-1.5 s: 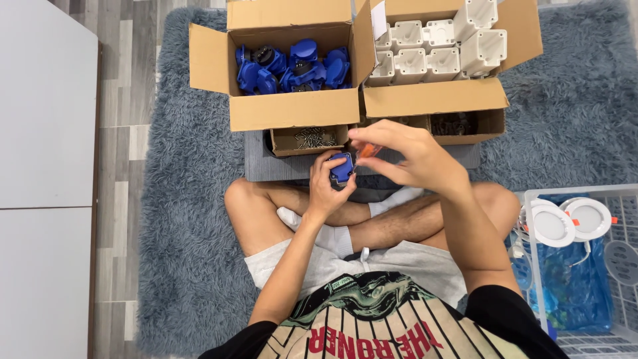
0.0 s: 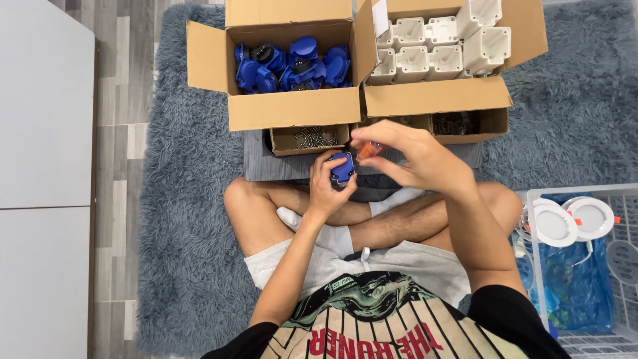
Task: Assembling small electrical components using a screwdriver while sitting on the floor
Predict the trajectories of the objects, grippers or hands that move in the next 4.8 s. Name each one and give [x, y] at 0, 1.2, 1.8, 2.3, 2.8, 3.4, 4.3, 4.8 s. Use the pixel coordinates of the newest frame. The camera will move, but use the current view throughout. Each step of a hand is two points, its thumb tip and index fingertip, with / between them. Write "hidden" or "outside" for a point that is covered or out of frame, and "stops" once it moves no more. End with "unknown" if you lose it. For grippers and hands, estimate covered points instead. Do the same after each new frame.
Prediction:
orange-handled screwdriver: [367, 153] [369, 151] [369, 151] [371, 149] [368, 154] [369, 152] [394, 213] [395, 225]
left hand: [355, 175]/[345, 159] [355, 175]/[345, 158] [355, 175]/[344, 159] [355, 175]/[344, 158] [355, 174]/[344, 157] [355, 175]/[344, 158] [357, 178]/[345, 158] [360, 192]/[342, 164]
right hand: [366, 158]/[354, 131] [370, 153]/[352, 126] [357, 154]/[350, 124] [354, 145]/[360, 112] [369, 159]/[356, 131] [368, 157]/[357, 125] [389, 215]/[390, 181] [390, 230]/[386, 211]

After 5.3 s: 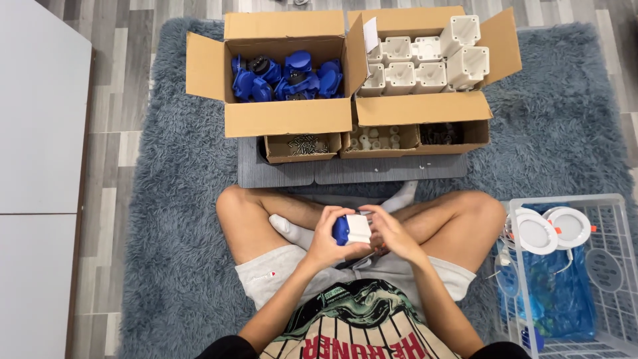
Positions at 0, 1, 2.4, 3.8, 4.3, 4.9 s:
assembled blue and white socket: [351, 229] [347, 230] [351, 225] [350, 220] [350, 218] [371, 222]
left hand: [368, 249]/[352, 212] [354, 244]/[351, 219] [354, 242]/[350, 210] [350, 236]/[345, 206] [350, 236]/[343, 206] [362, 242]/[353, 213]
right hand: [374, 215]/[361, 209] [361, 225]/[354, 211] [356, 226]/[355, 205] [352, 240]/[354, 202] stops

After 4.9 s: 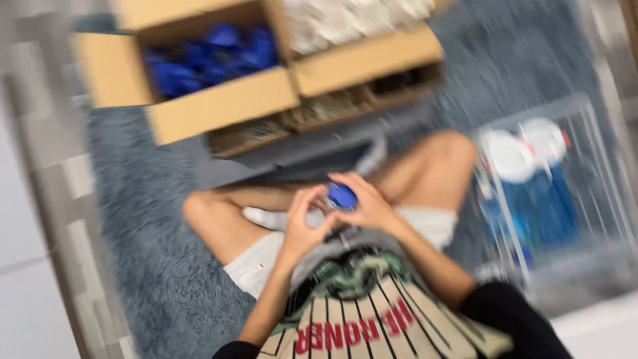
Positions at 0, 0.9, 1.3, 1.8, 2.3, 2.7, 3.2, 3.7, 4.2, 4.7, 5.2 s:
assembled blue and white socket: [341, 196] [541, 250] [525, 248] [532, 247] [545, 244] stops
blue socket cover with black core: hidden hidden hidden hidden hidden hidden outside [229, 90] [300, 163] [300, 149] [298, 146]
left hand: [341, 215]/[325, 188] [362, 229]/[362, 215] [357, 231]/[359, 216] [334, 219]/[334, 204] [258, 59]/[247, 36] [245, 23]/outside [237, 17]/outside [259, 94]/[223, 84] [320, 174]/[303, 155] [319, 161]/[299, 139] [320, 154]/[297, 135]
right hand: [334, 216]/[334, 179] [530, 254]/[539, 239] [525, 258]/[522, 242] [525, 226]/[535, 219] [455, 134]/[456, 124] [432, 116]/[435, 109] [433, 118]/[436, 113] [412, 72]/[410, 74] [373, 71]/[392, 68] [402, 85]/[413, 71] [404, 81]/[410, 69]

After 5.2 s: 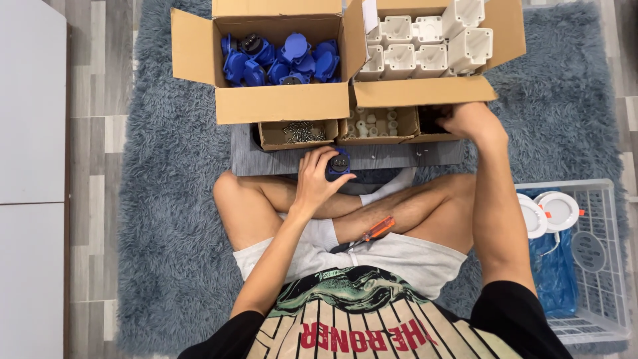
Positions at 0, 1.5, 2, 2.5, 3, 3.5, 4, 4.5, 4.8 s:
blue socket cover with black core: [338, 164] [349, 160] [349, 160] [351, 160] [351, 164] stops
black rubber gasket: hidden [356, 183] [352, 171] stops
left hand: [355, 175]/[339, 153] [346, 182]/[349, 184] [343, 171]/[345, 173] [342, 170]/[344, 170] [344, 172]/[345, 172] [344, 174]/[344, 175] [351, 179]/[338, 164] stops
right hand: [445, 126]/[451, 115] [362, 185]/[363, 175] [362, 173]/[360, 171] [363, 169]/[359, 167] [359, 170]/[358, 169] [361, 171]/[360, 172] [362, 175]/[358, 174] stops

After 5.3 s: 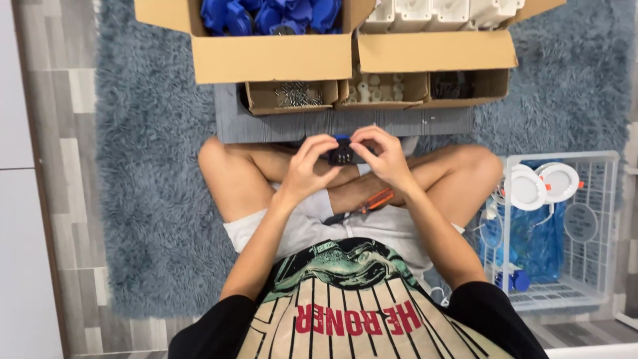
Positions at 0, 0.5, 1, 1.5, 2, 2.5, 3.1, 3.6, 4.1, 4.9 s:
blue socket cover with black core: [342, 152] [340, 158] [336, 167] [327, 163] [319, 157] [360, 178] [358, 174] [348, 175] [315, 174] [305, 180]
black rubber gasket: [342, 154] [340, 160] [336, 167] [326, 163] [321, 156] hidden hidden hidden hidden hidden
white plastic socket housing: [495, 10] [495, 10] [495, 10] outside [437, 110] [365, 174] [368, 168] [364, 171] [331, 163] [321, 170]
left hand: [339, 164]/[336, 144] [330, 157]/[332, 152] [329, 173]/[331, 144] [324, 180]/[320, 143] [325, 174]/[311, 137] [362, 191]/[357, 164] [362, 187]/[355, 162] [351, 185]/[344, 148] [324, 163]/[329, 145] [311, 165]/[314, 152]
right hand: [352, 145]/[352, 141] [350, 152]/[349, 144] [360, 135]/[362, 122] outside [419, 121]/[448, 116] [344, 191]/[353, 158] [347, 185]/[356, 151] [344, 186]/[351, 154] [349, 164]/[352, 132] [351, 65]/[357, 65]

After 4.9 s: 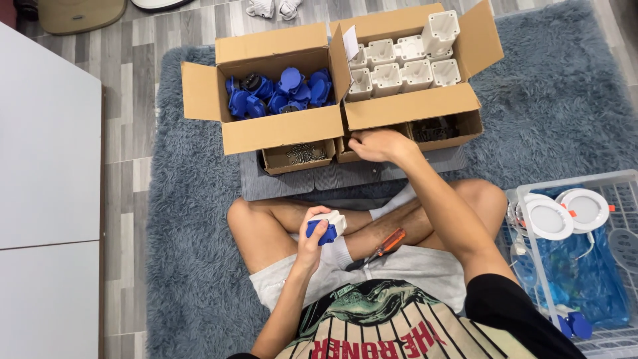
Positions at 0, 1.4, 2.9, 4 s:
blue socket cover with black core: [321, 232] [322, 231] [330, 229] [334, 228]
left hand: [326, 219]/[329, 210] [327, 219]/[329, 210] [340, 218]/[338, 209] [350, 224]/[340, 207]
right hand: [349, 141]/[356, 142] [360, 142]/[364, 138] [355, 225]/[352, 217] [352, 221]/[351, 213]

